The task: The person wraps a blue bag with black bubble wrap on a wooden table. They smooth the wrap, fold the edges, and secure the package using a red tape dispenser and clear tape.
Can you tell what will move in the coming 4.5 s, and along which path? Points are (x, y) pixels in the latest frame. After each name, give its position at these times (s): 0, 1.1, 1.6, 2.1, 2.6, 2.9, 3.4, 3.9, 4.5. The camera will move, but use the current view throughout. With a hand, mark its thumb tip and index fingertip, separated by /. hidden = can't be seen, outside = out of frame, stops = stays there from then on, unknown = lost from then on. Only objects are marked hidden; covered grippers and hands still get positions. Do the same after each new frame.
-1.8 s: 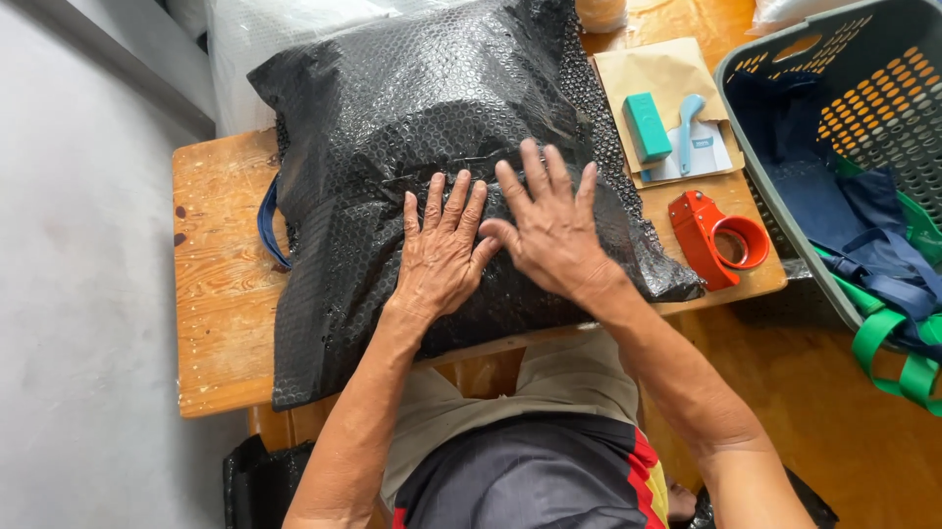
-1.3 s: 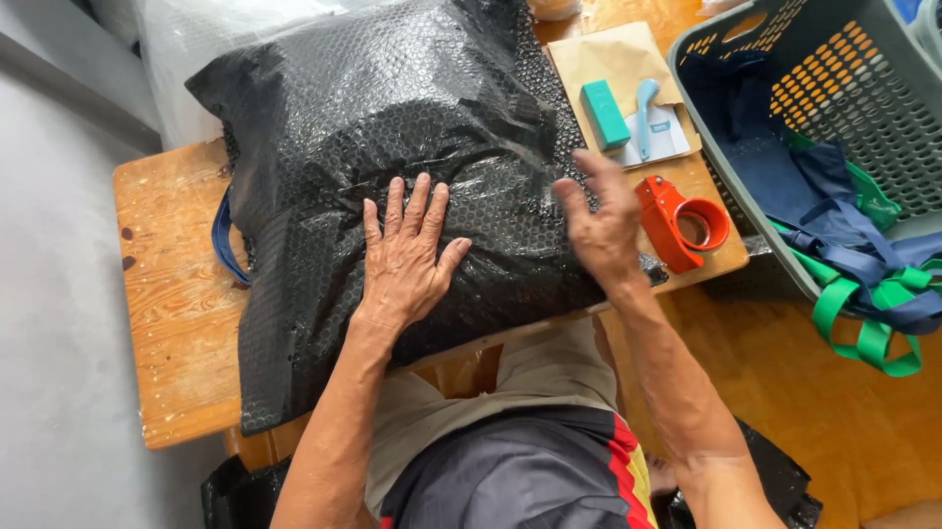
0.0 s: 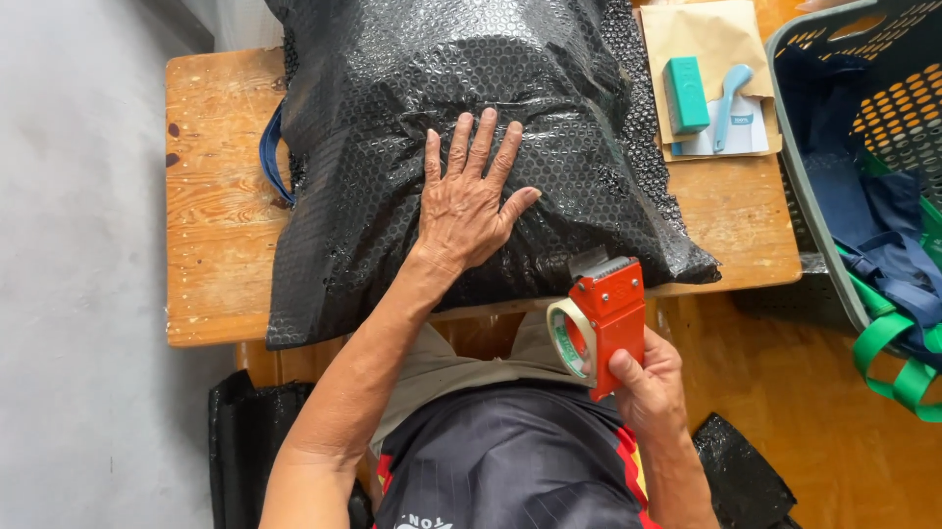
red tape dispenser: (603, 326) (566, 332) (551, 361) (547, 356) (536, 371) (537, 365) (571, 378) (789, 263) (764, 217)
piece of clear tape: hidden hidden hidden hidden (504, 320) (506, 310) hidden hidden (572, 280)
left hand: (536, 192)/(519, 126) (494, 275)/(535, 239) (516, 292)/(523, 266) (517, 301)/(520, 270) (493, 295)/(489, 264) (506, 309)/(498, 269) (564, 357)/(593, 353) (581, 437)/(562, 309) (522, 342)/(536, 254)
right hand: (618, 355)/(595, 332) (574, 370)/(567, 358) (549, 402)/(544, 377) (524, 404)/(547, 381) (521, 418)/(548, 403) (522, 408)/(547, 394) (530, 409)/(521, 374) (717, 282)/(795, 281) (713, 218)/(767, 237)

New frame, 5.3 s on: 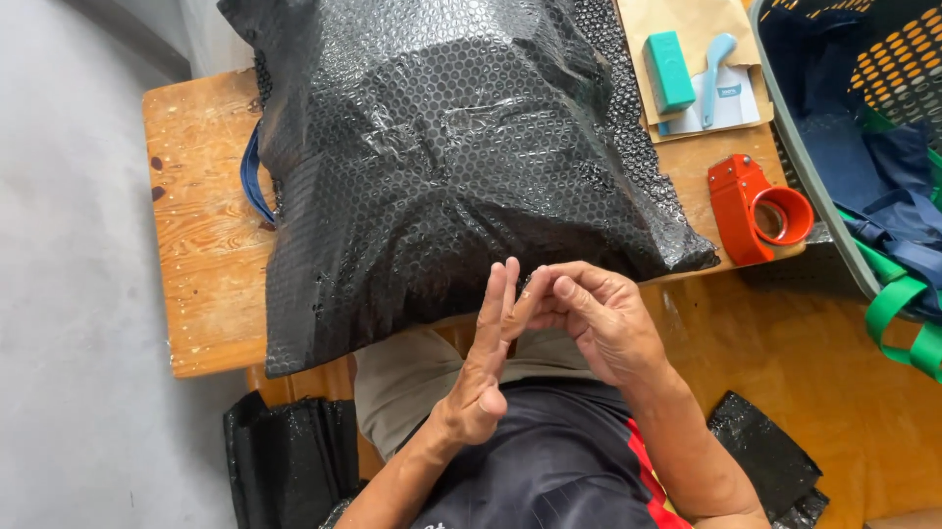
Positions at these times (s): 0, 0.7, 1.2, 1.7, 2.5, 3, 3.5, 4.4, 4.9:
piece of clear tape: (542, 298) (537, 298) (528, 302) (531, 308) (533, 330) (585, 231) (480, 117) (441, 114) (438, 119)
left hand: (492, 404)/(498, 271) (543, 426)/(505, 282) (545, 427)/(511, 288) (561, 417)/(516, 290) (569, 439)/(520, 314) (466, 160)/(433, 121) (467, 147)/(401, 98) (468, 138)/(387, 98) (466, 140)/(386, 99)
right hand: (561, 286)/(537, 280) (551, 290)/(549, 289) (537, 292)/(538, 282) (535, 300)/(540, 292) (541, 350)/(543, 335) (602, 241)/(615, 238) (506, 119)/(495, 98) (461, 105)/(455, 105) (453, 118)/(452, 111)

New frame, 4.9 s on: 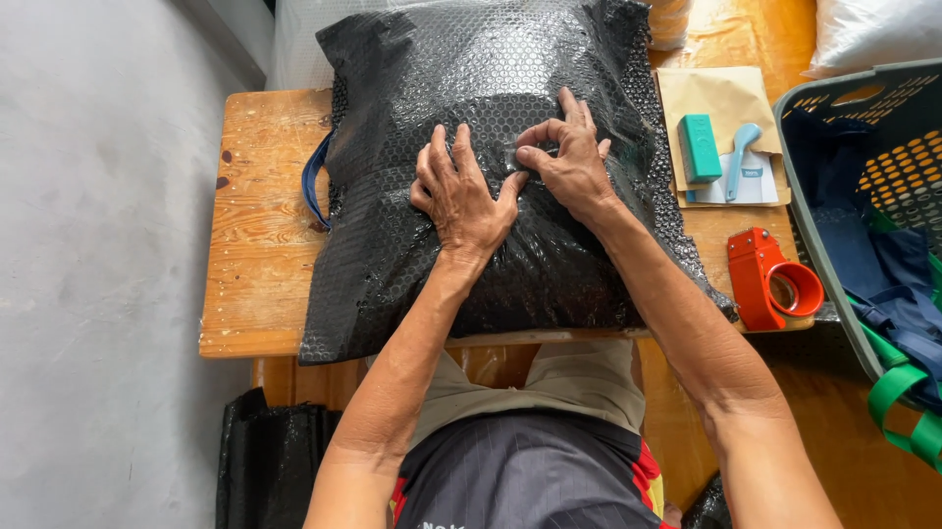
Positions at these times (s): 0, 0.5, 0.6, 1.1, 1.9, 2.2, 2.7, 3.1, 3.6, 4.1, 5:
left hand: (523, 176)/(462, 130) (522, 173)/(462, 130) (520, 175)/(461, 130) (522, 172)/(459, 129) (524, 174)/(456, 129) (525, 173)/(456, 129) (525, 174)/(455, 130) (522, 179)/(504, 129) (506, 176)/(515, 160) (459, 118)/(435, 89) (470, 190)/(469, 160)
right hand: (516, 155)/(516, 150) (510, 159)/(521, 144) (509, 158)/(521, 144) (496, 144)/(548, 104) (494, 137)/(542, 90) (511, 161)/(538, 98) (517, 130)/(536, 96) (531, 113)/(540, 93) (536, 191)/(530, 173) (514, 188)/(520, 156) (650, 197)/(676, 173)

